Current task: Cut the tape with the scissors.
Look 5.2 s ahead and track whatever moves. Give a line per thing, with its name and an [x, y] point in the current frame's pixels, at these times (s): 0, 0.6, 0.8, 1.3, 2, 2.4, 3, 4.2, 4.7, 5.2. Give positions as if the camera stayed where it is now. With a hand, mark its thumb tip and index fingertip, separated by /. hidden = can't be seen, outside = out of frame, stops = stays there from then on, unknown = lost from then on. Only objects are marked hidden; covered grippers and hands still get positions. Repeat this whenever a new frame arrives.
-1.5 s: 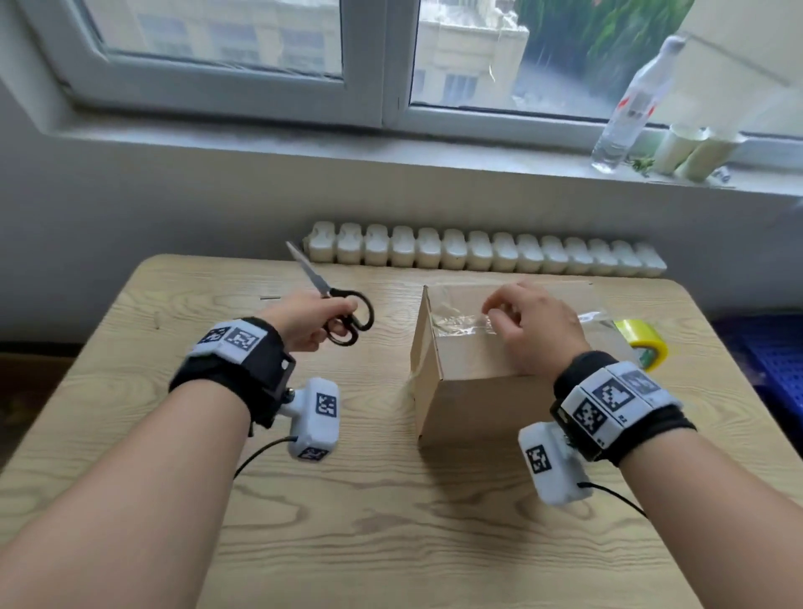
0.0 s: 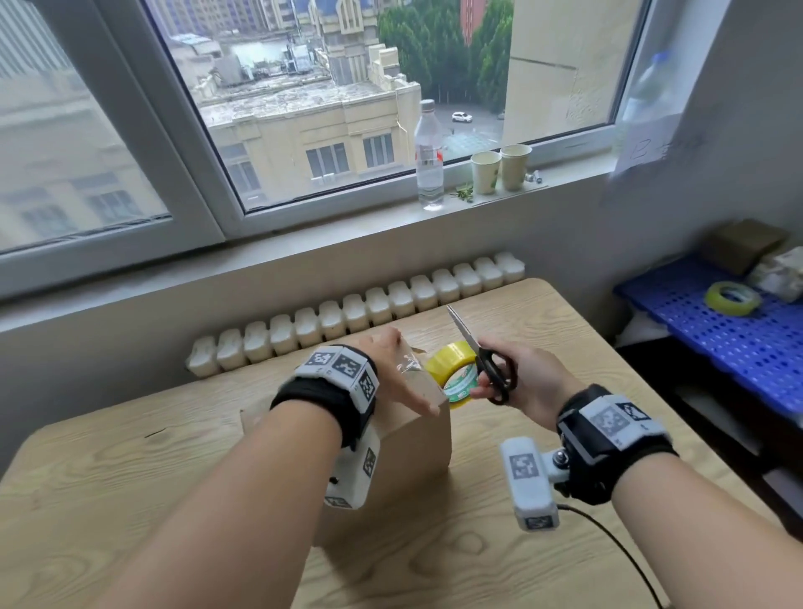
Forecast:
black-handled scissors: [483, 357] [498, 427] [488, 438] [469, 426] [445, 409] [446, 409] [476, 365] [392, 342] [389, 340] [276, 338]
yellow roll of packing tape: [453, 373] [453, 373] [453, 373] [453, 373] [447, 380] [448, 360] [376, 269] [234, 466] [221, 471] [221, 471]
left hand: [438, 414]/[399, 339] [429, 373]/[411, 362] [415, 362]/[413, 356] [411, 367]/[423, 353] [454, 362]/[431, 359] [449, 351]/[437, 348] [375, 254]/[369, 262] [236, 483]/[234, 482] [212, 463]/[240, 434] [250, 494]/[253, 467]
right hand: [482, 339]/[470, 354] [495, 440]/[481, 440] [489, 425]/[473, 457] [464, 415]/[453, 440] [442, 398]/[434, 420] [439, 408]/[435, 417] [458, 373]/[462, 371] [373, 358]/[387, 347] [371, 358]/[387, 348] [262, 360]/[277, 344]

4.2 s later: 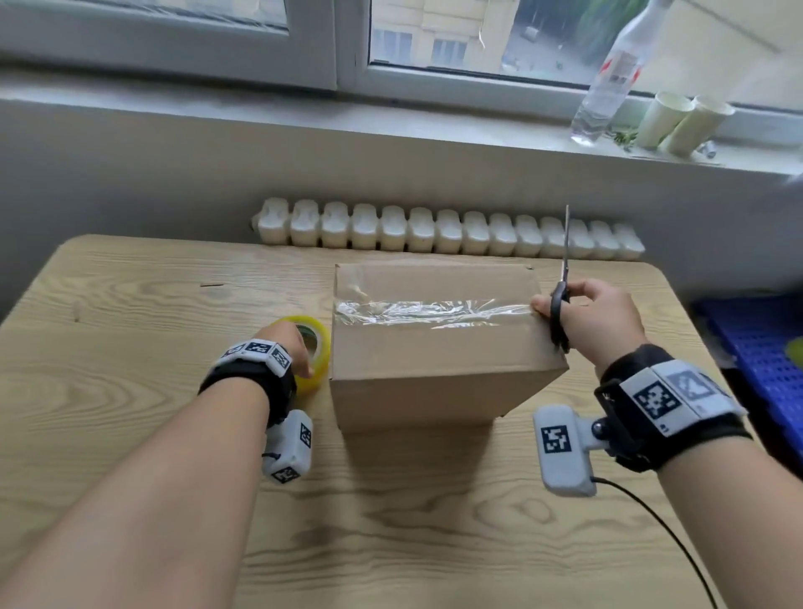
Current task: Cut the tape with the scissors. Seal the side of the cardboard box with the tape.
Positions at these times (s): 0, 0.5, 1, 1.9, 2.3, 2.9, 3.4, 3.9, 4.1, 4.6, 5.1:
black-handled scissors: [561, 286] [560, 284] [471, 234] [374, 353] [359, 457] [348, 424] [314, 436] [233, 381] [221, 380] [229, 395] [229, 395]
yellow roll of packing tape: [306, 353] [296, 354] [296, 354] [296, 354] [296, 354] [296, 354] [296, 354] [296, 354] [296, 354] [288, 348] [270, 352]
left hand: [306, 371]/[302, 368] [313, 348]/[341, 325] [347, 395]/[345, 364] [342, 385]/[338, 397] [336, 373]/[326, 383] [322, 385]/[320, 391] [246, 347]/[263, 363] [136, 382]/[168, 375] [133, 391]/[137, 364] [168, 368]/[183, 360] [202, 356]/[209, 360]
right hand: [532, 297]/[548, 290] [534, 297]/[550, 291] [448, 256]/[465, 242] [318, 357]/[357, 382] [302, 435]/[333, 485] [310, 415]/[321, 442] [275, 438]/[290, 451] [224, 390]/[232, 379] [215, 392]/[224, 381] [254, 365]/[267, 352] [262, 351]/[269, 360]

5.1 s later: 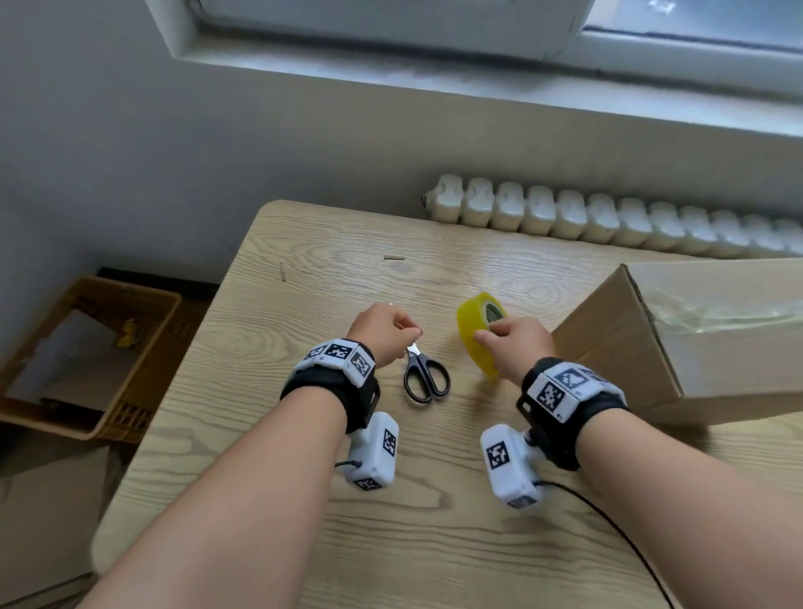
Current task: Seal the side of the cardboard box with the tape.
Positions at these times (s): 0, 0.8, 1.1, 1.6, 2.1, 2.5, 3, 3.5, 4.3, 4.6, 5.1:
yellow roll of packing tape: [483, 334] [562, 229] [682, 205] [795, 234] outside outside outside [799, 231] [796, 273] outside outside
brown cardboard box: [690, 342] [690, 342] [690, 342] [690, 342] [690, 342] [690, 342] [690, 342] [686, 361] [656, 327] stops
left hand: [418, 329]/[421, 335] [574, 189]/[583, 209] [745, 167]/[708, 172] outside outside outside outside outside [753, 188]/[732, 157] [739, 246]/[728, 247] [659, 258]/[642, 258]
right hand: [476, 332]/[479, 342] [595, 220]/[603, 157] [737, 171]/[706, 212] outside/[794, 261] outside outside outside/[785, 259] [781, 320]/outside [777, 350]/[801, 281] outside outside

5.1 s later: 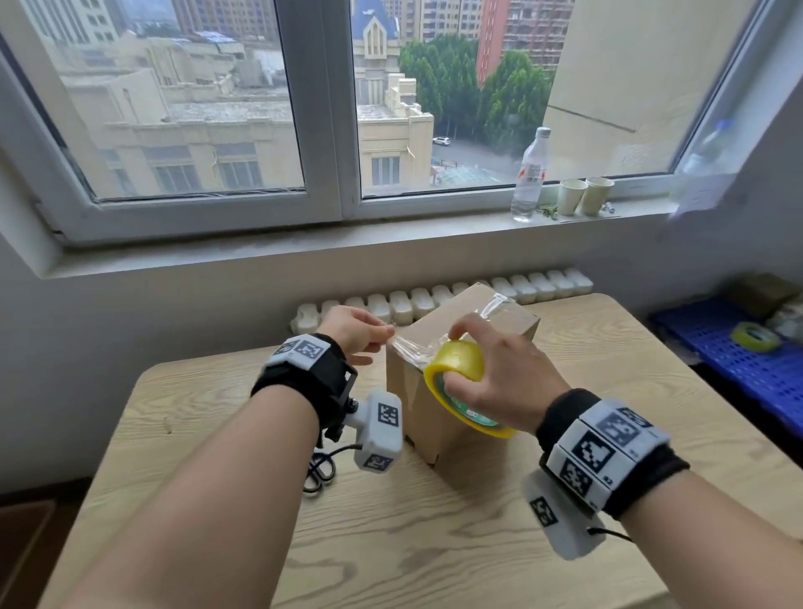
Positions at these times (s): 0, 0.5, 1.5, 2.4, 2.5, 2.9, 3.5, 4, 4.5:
yellow roll of packing tape: [468, 389] [483, 428] [472, 421] [470, 418] [470, 418] [469, 418] [472, 422] [460, 437] [450, 425]
left hand: [394, 329]/[388, 332] [394, 340]/[388, 342] [388, 329]/[387, 334] [376, 338]/[382, 340] [375, 338]/[380, 343] [379, 337]/[387, 341] [382, 324]/[382, 330] [386, 325]/[384, 328] [374, 320]/[368, 329]
right hand: [439, 371]/[449, 336] [443, 389]/[434, 369] [431, 382]/[428, 359] [439, 376]/[438, 371] [438, 376]/[437, 372] [437, 375]/[436, 374] [442, 381]/[433, 361] [433, 392]/[427, 371] [427, 385]/[426, 375]

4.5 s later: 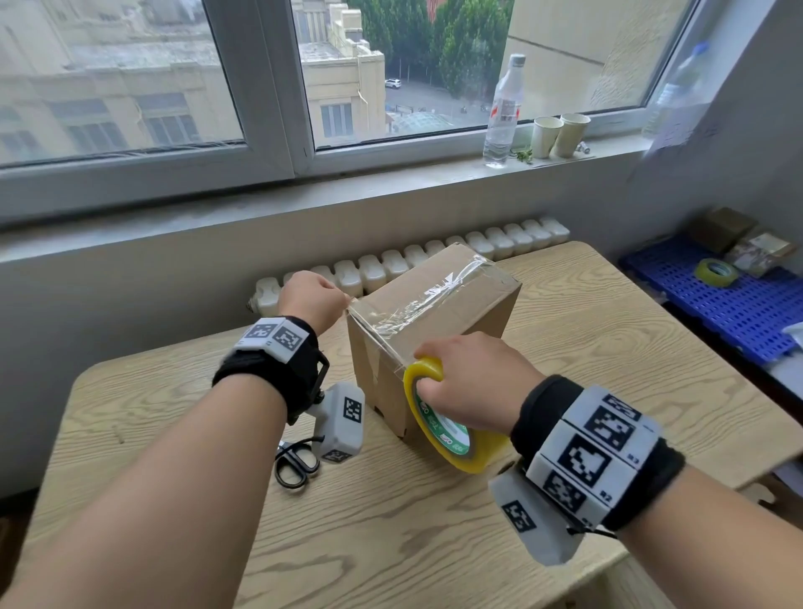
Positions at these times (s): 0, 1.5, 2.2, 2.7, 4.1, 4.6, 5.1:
yellow roll of packing tape: [449, 416] [455, 408] [456, 407] [455, 408] [456, 404] [446, 388] [444, 391]
left hand: [347, 296]/[341, 306] [362, 299]/[344, 301] [366, 321]/[372, 308] [398, 342]/[396, 330] [430, 344]/[412, 360] [281, 400]/[293, 404] [292, 457]/[282, 467]
right hand: [419, 373]/[416, 359] [425, 376]/[407, 354] [425, 375]/[409, 352] [422, 375]/[410, 356] [416, 380]/[443, 351] [426, 348]/[433, 338] [417, 372]/[433, 342]

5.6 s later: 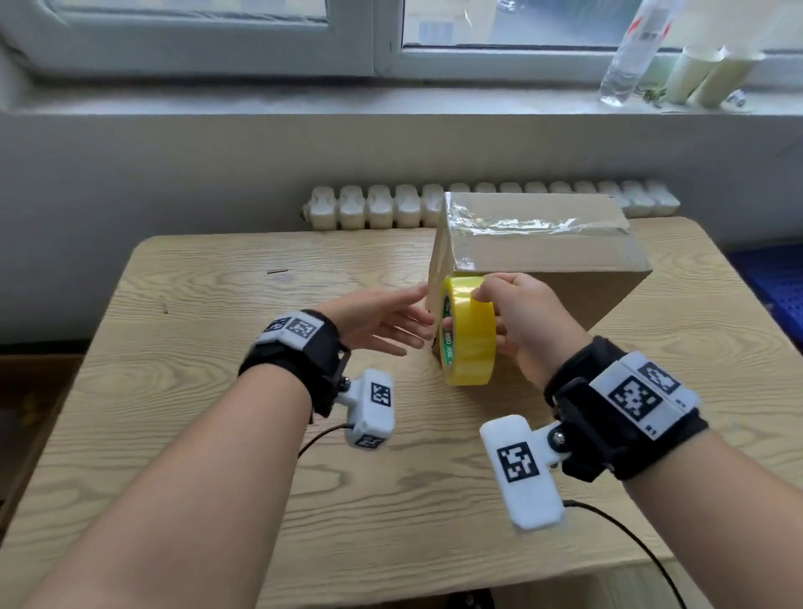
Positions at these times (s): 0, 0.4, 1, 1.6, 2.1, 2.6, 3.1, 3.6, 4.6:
black-handled scissors: [319, 351] [319, 351] [414, 352] [492, 352] [528, 272] [496, 256] [491, 271] [448, 279] [408, 378]
yellow roll of packing tape: [468, 330] [426, 294] [394, 283] [407, 273] [398, 267] [387, 266] [381, 287] [334, 309] [355, 307]
brown cardboard box: [540, 266] [549, 273] [507, 289] [553, 284] [528, 287] stops
left hand: [424, 291]/[426, 326] [448, 281]/[445, 296] [414, 258]/[414, 277] [443, 232]/[419, 247] [437, 235]/[414, 249] [412, 230]/[397, 250] [402, 253]/[396, 280] [365, 276]/[363, 276] [366, 259]/[363, 264]
right hand: [471, 291]/[473, 282] [478, 322]/[466, 333] [353, 379]/[355, 379] [448, 374]/[462, 375] [480, 268]/[488, 293] [461, 267]/[467, 284] [460, 277]/[465, 300] [430, 292]/[433, 296] [366, 297]/[370, 243]

